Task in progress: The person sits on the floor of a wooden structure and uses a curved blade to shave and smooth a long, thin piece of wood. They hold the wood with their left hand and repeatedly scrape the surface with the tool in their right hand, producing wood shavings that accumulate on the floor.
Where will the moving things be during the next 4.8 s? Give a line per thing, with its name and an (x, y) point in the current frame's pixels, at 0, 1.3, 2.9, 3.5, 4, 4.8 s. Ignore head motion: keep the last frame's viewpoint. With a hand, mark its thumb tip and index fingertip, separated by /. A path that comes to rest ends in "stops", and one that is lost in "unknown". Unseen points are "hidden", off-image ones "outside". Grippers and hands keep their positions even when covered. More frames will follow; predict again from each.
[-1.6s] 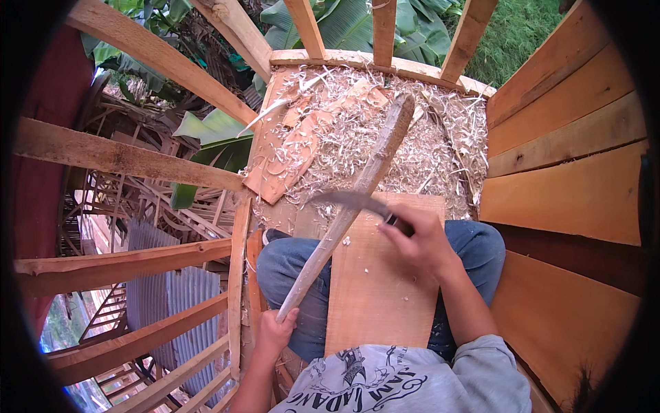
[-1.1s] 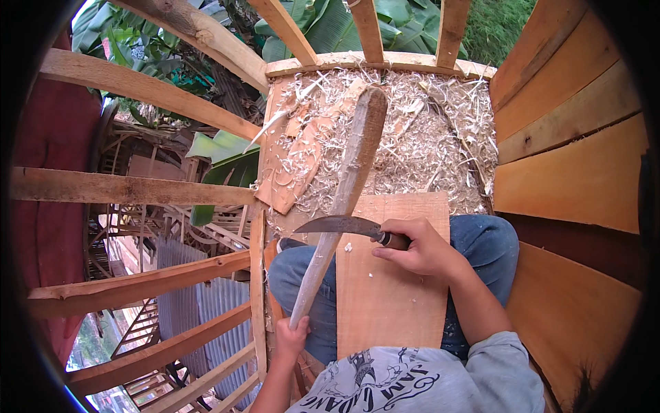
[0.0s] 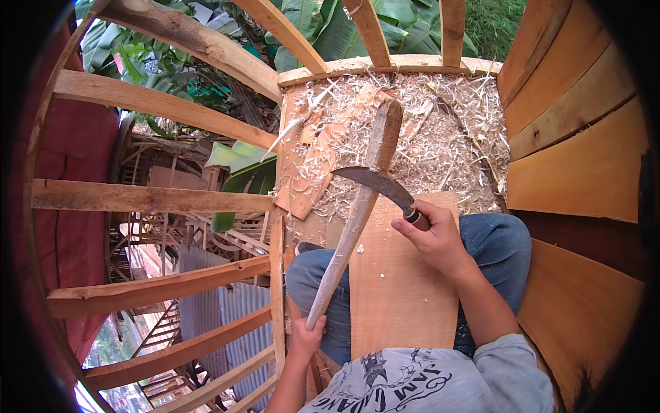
curved knife with wooden handle: (387, 186) (394, 191) (396, 183) (400, 180) (385, 210) (401, 174)
right hand: (397, 221)/(407, 223) (403, 220)/(412, 219) (404, 241)/(405, 231) (411, 216)/(420, 212) (399, 252)/(404, 243) (410, 216)/(416, 208)

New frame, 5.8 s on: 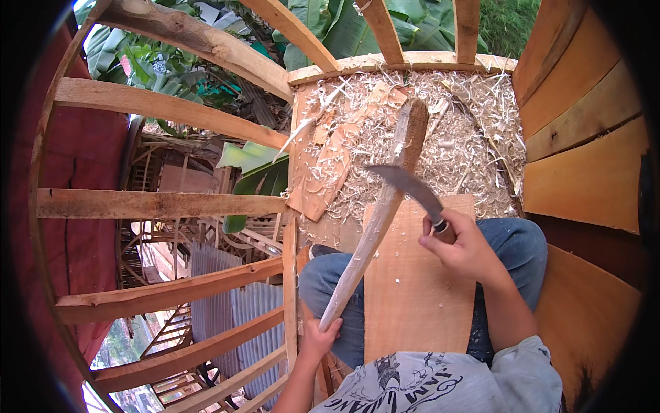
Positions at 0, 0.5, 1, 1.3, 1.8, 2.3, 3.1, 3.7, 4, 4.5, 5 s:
long thin wooden stick: (382, 215) (380, 214) (379, 215) (382, 217) (392, 220) (398, 215) (387, 208) (387, 209) (392, 211) stops
curved knife with wooden handle: (417, 189) (485, 148) (402, 216) (437, 181) (425, 190) (466, 156) (397, 168) (386, 213) (389, 205) (396, 187) (408, 154)
right hand: (423, 241)/(428, 236) (457, 207)/(464, 200) (424, 233)/(436, 232) (440, 210)/(453, 216) (428, 209)/(457, 215) (463, 176)/(483, 195) (397, 190)/(431, 190) (393, 220)/(425, 214) (395, 206)/(424, 204) (405, 194)/(428, 197) (411, 175)/(430, 182)

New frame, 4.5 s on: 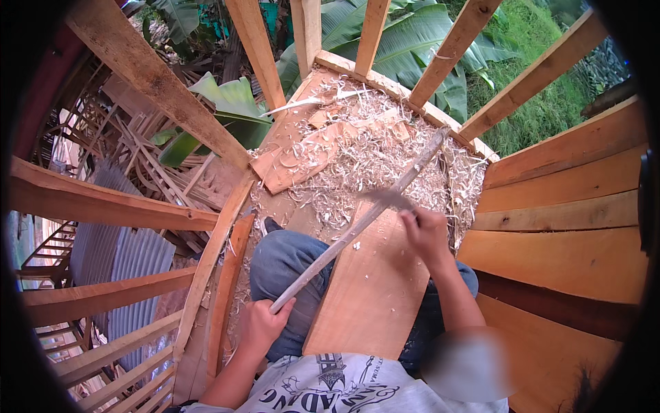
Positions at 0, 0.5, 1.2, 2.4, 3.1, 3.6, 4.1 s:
long thin wooden stick: (366, 219) (367, 218) (357, 216) (336, 211) (329, 208) (336, 206) (328, 202)
curved knife with wooden handle: (393, 199) (414, 179) (372, 219) (393, 181) (378, 199) (408, 173) (400, 171)
left hand: (293, 300)/(275, 312) (293, 299)/(275, 313) (289, 299)/(273, 315) (279, 301)/(264, 316) stops
right hand: (402, 208)/(412, 219) (411, 196)/(416, 209) (382, 223)/(398, 221) (392, 206)/(400, 211) (391, 212)/(407, 214) (416, 201)/(418, 216) (422, 199)/(424, 202)

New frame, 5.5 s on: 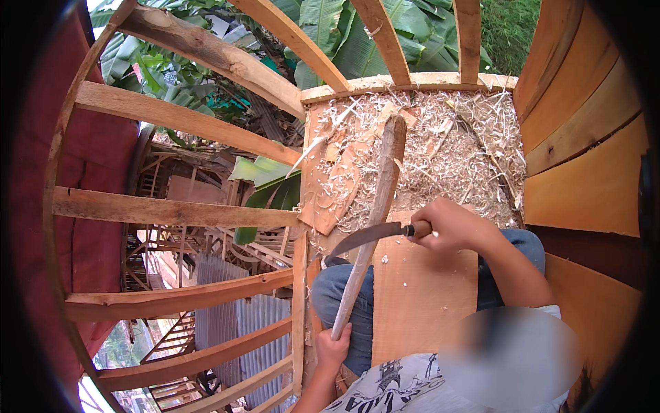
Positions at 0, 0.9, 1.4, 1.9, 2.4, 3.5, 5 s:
curved knife with wooden handle: (378, 231) (394, 178) (378, 200) (377, 220) (368, 229) (394, 160) (397, 171)
right hand: (417, 239)/(425, 235) (418, 204)/(428, 205) (401, 215)/(417, 213) (399, 227)/(415, 220) (397, 232)/(415, 227) (408, 185)/(425, 195) (413, 191)/(432, 197)

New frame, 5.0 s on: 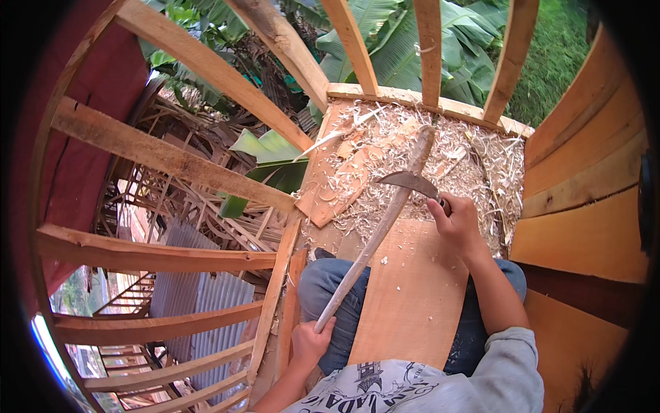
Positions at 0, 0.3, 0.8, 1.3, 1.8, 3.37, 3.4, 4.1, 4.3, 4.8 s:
long thin wooden stick: (384, 226) (389, 235) (391, 233) (386, 229) (385, 229) (372, 227) (369, 229) (365, 226) (364, 224) (367, 231)
curved knife with wooden handle: (417, 183) (433, 177) (429, 179) (467, 140) (482, 171) (366, 248) (378, 219) (404, 184) (412, 177) (376, 234)
right hand: (427, 204)/(441, 214) (435, 203)/(445, 207) (435, 200)/(444, 212) (460, 168)/(460, 187) (454, 199)/(458, 212) (401, 235)/(414, 233) (399, 237)/(412, 234) (402, 224)/(414, 227) (425, 200)/(435, 205) (398, 244)/(412, 237)

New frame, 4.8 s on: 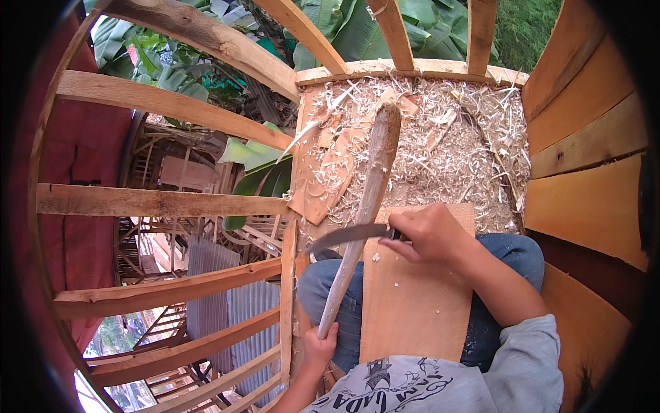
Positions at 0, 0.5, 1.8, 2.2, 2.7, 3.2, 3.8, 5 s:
curved knife with wooden handle: (359, 232) (383, 211) (381, 204) (371, 240) (396, 173) (370, 232) (381, 194) (374, 212)
right hand: (385, 239)/(401, 227) (403, 248)/(418, 258) (399, 233)/(412, 233) (395, 262)/(402, 258) (406, 217)/(415, 223) (396, 261)/(410, 256) (397, 237)/(407, 241) (390, 244)/(402, 246)

